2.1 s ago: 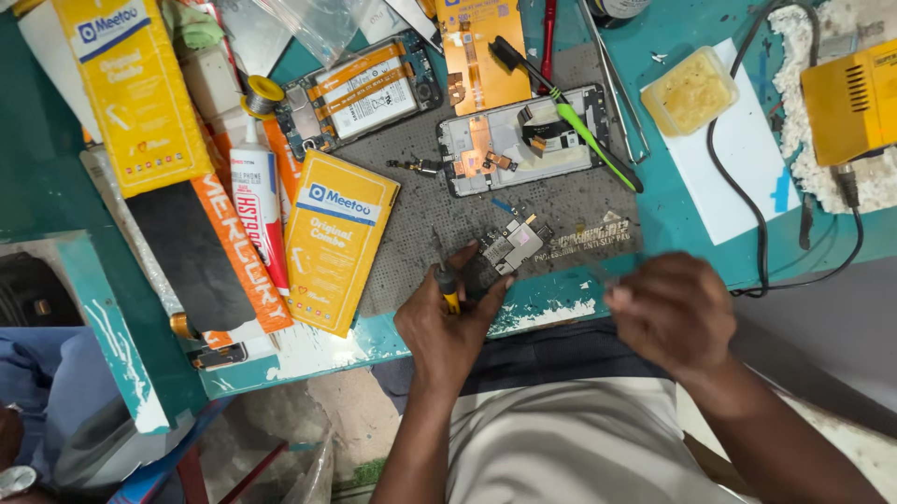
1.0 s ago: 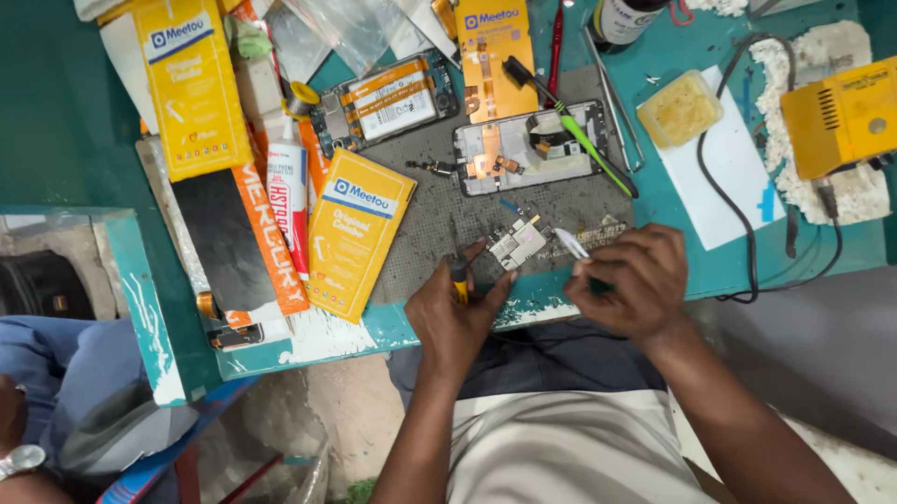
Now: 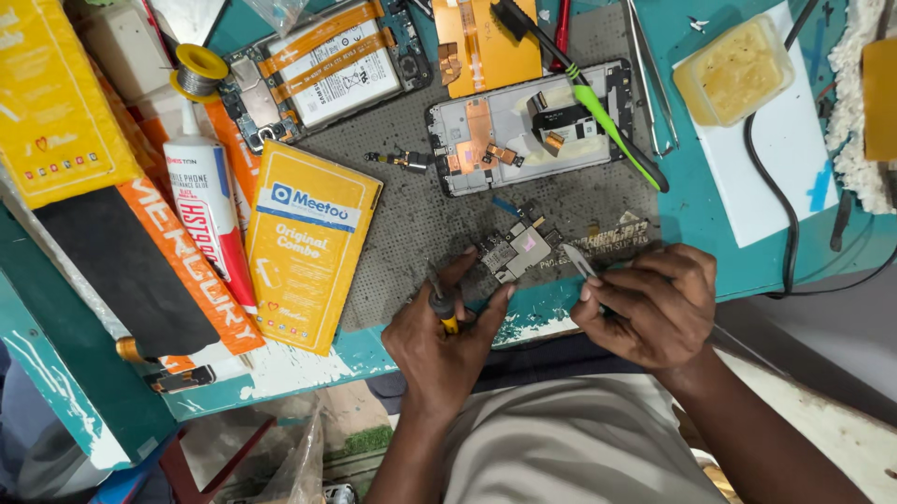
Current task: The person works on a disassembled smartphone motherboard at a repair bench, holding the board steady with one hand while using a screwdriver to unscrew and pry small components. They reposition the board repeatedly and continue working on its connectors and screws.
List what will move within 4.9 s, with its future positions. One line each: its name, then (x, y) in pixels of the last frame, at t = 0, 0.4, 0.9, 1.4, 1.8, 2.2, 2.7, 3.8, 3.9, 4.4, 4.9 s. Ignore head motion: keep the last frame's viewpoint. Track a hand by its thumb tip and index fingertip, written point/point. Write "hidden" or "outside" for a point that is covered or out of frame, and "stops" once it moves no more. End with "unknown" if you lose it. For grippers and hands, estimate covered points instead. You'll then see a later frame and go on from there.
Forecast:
right hand: (592, 277)/(595, 284) (590, 280)/(590, 286) (585, 280)/(590, 289) (583, 280)/(590, 291) (576, 284)/(585, 289) (578, 284)/(584, 290) (578, 282)/(585, 293) (569, 283)/(582, 287) (574, 276)/(587, 280) (571, 283)/(580, 279) (571, 284)/(585, 284)

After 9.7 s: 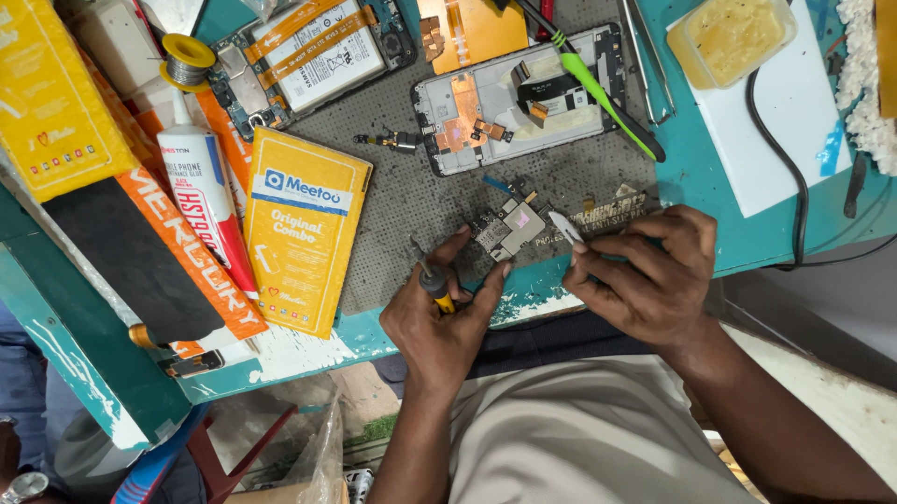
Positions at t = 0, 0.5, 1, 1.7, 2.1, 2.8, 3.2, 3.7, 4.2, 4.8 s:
yellow and black screwdriver: (435, 283) (433, 284) (433, 285) (432, 286) (432, 285) (434, 286) (433, 286) (430, 286) (446, 321) (700, 238)
silver scalpel blade: (568, 230) (566, 230) (564, 232) (564, 239) (569, 232) (569, 232) (563, 239) (579, 222) (614, 169) (614, 169)
left hand: (503, 267)/(462, 232) (502, 267)/(463, 232) (502, 269)/(461, 235) (502, 269)/(461, 235) (501, 269)/(460, 235) (501, 269)/(460, 235) (502, 269)/(461, 235) (497, 270)/(456, 239) (465, 328)/(481, 308) (513, 258)/(451, 215)
right hand: (571, 256)/(586, 261) (558, 275)/(574, 260) (569, 258)/(575, 259) (568, 260)/(577, 266) (575, 252)/(582, 262) (574, 254)/(585, 260) (568, 259)/(579, 268) (578, 247)/(591, 250) (606, 269)/(622, 265) (710, 281)/(710, 247)

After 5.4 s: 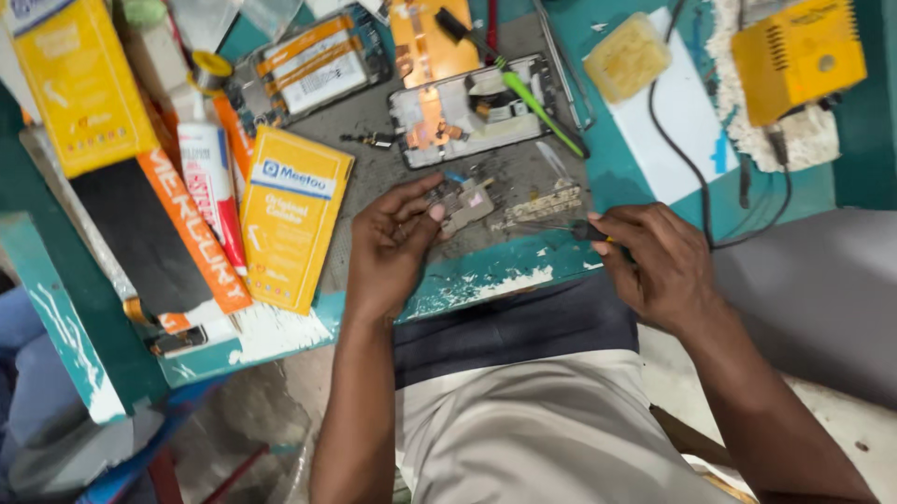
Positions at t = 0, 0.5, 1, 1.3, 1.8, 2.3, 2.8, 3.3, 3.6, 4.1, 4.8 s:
phone motherboard with pink mark: (462, 207) (468, 211) (474, 209) (477, 208) (479, 210) (479, 212) (480, 211) (478, 210) (475, 211) (476, 207) (445, 212)
yellow and black screwdriver: (587, 232) (571, 215) (575, 208) (571, 206) (574, 202) (570, 203) (571, 203) (571, 205) (571, 205) (574, 217) (577, 222)
left hand: (445, 217)/(441, 183) (443, 213)/(447, 184) (452, 213)/(456, 184) (454, 210)/(458, 181) (459, 214)/(463, 185) (456, 214)/(464, 187) (456, 213)/(464, 186) (454, 212)/(462, 183) (452, 207)/(458, 180) (456, 205)/(458, 177) (449, 217)/(440, 189)
right hand: (600, 242)/(598, 218) (583, 227)/(573, 205) (585, 215)/(578, 196) (588, 217)/(575, 195) (593, 213)/(575, 190) (585, 211)/(571, 189) (581, 211)/(571, 189) (580, 215)/(570, 191) (582, 220)/(569, 194) (581, 224)/(576, 202) (582, 215)/(582, 205)

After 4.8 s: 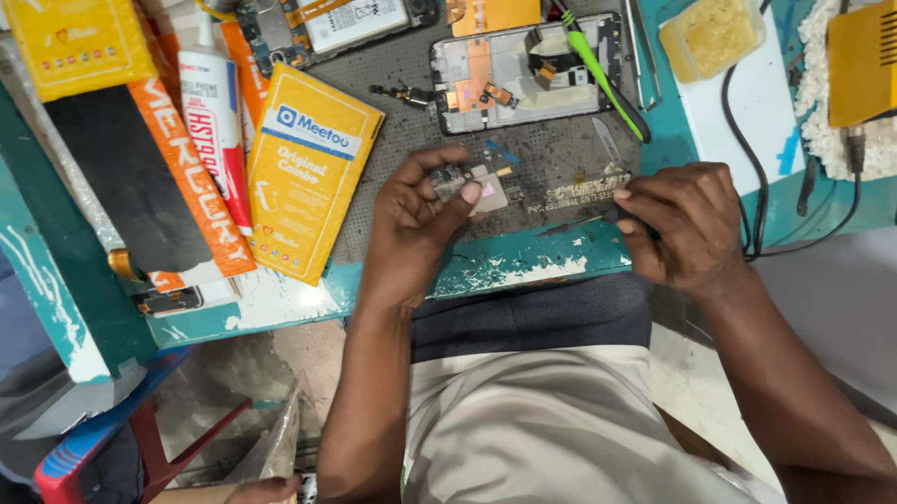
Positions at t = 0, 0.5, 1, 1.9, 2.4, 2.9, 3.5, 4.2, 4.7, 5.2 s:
phone motherboard with pink mark: (474, 189) (481, 192) (481, 190) (480, 191) (480, 192) (480, 191) (474, 195) (471, 184) (486, 211) (492, 238)
yellow and black screwdriver: (614, 214) (581, 193) (580, 188) (582, 186) (574, 182) (573, 183) (574, 185) (575, 177) (686, 189) (696, 233)
left hand: (478, 195)/(471, 163) (489, 199)/(495, 173) (488, 197)/(496, 174) (485, 196)/(493, 172) (483, 201)/(492, 175) (484, 200)/(492, 174) (483, 198)/(491, 174) (479, 188)/(485, 159) (493, 222)/(493, 168) (500, 249)/(497, 191)
right hand: (619, 207)/(622, 197) (585, 195)/(585, 180) (588, 195)/(581, 174) (587, 190)/(581, 171) (583, 190)/(576, 172) (583, 190)/(576, 172) (579, 189)/(572, 168) (585, 188)/(576, 160) (701, 190)/(700, 161) (714, 224)/(712, 208)

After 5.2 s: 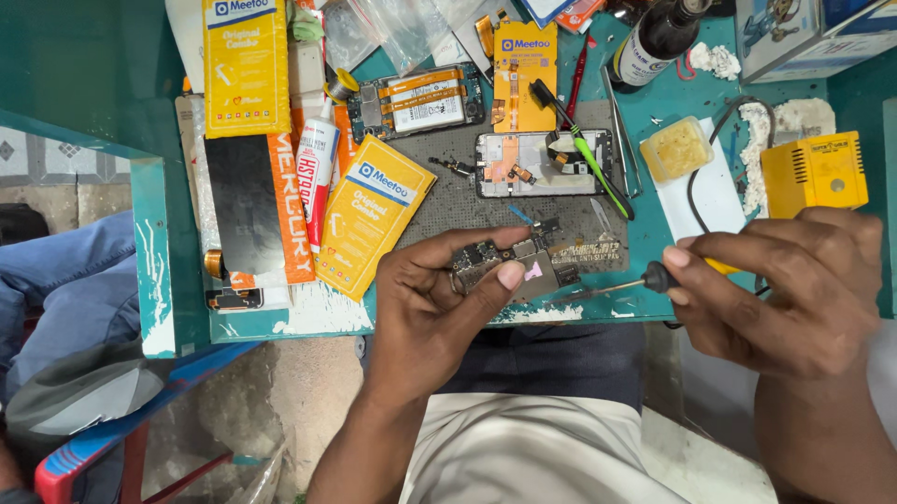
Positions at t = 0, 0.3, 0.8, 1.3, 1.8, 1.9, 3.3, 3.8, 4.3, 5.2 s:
phone motherboard with pink mark: (513, 263) (516, 265) (519, 267) (519, 271) (520, 267) (520, 267) (502, 284) (501, 284) (501, 265) (511, 270)
yellow and black screwdriver: (659, 277) (662, 275) (663, 269) (656, 266) (658, 265) (656, 265) (628, 272) (628, 269) (641, 274) (636, 276)
left hand: (518, 271)/(519, 231) (518, 276)/(519, 239) (521, 279)/(522, 241) (522, 280)/(525, 245) (524, 277)/(528, 239) (524, 276)/(528, 239) (505, 295)/(509, 261) (511, 299)/(516, 267) (506, 268)/(507, 232) (516, 278)/(517, 245)
right hand: (672, 273)/(668, 258) (680, 271)/(673, 258) (684, 269)/(676, 250) (677, 264)/(662, 243) (674, 263)/(664, 242) (673, 263)/(665, 244) (639, 267)/(633, 249) (646, 272)/(629, 246) (660, 267)/(655, 254) (642, 271)/(648, 265)

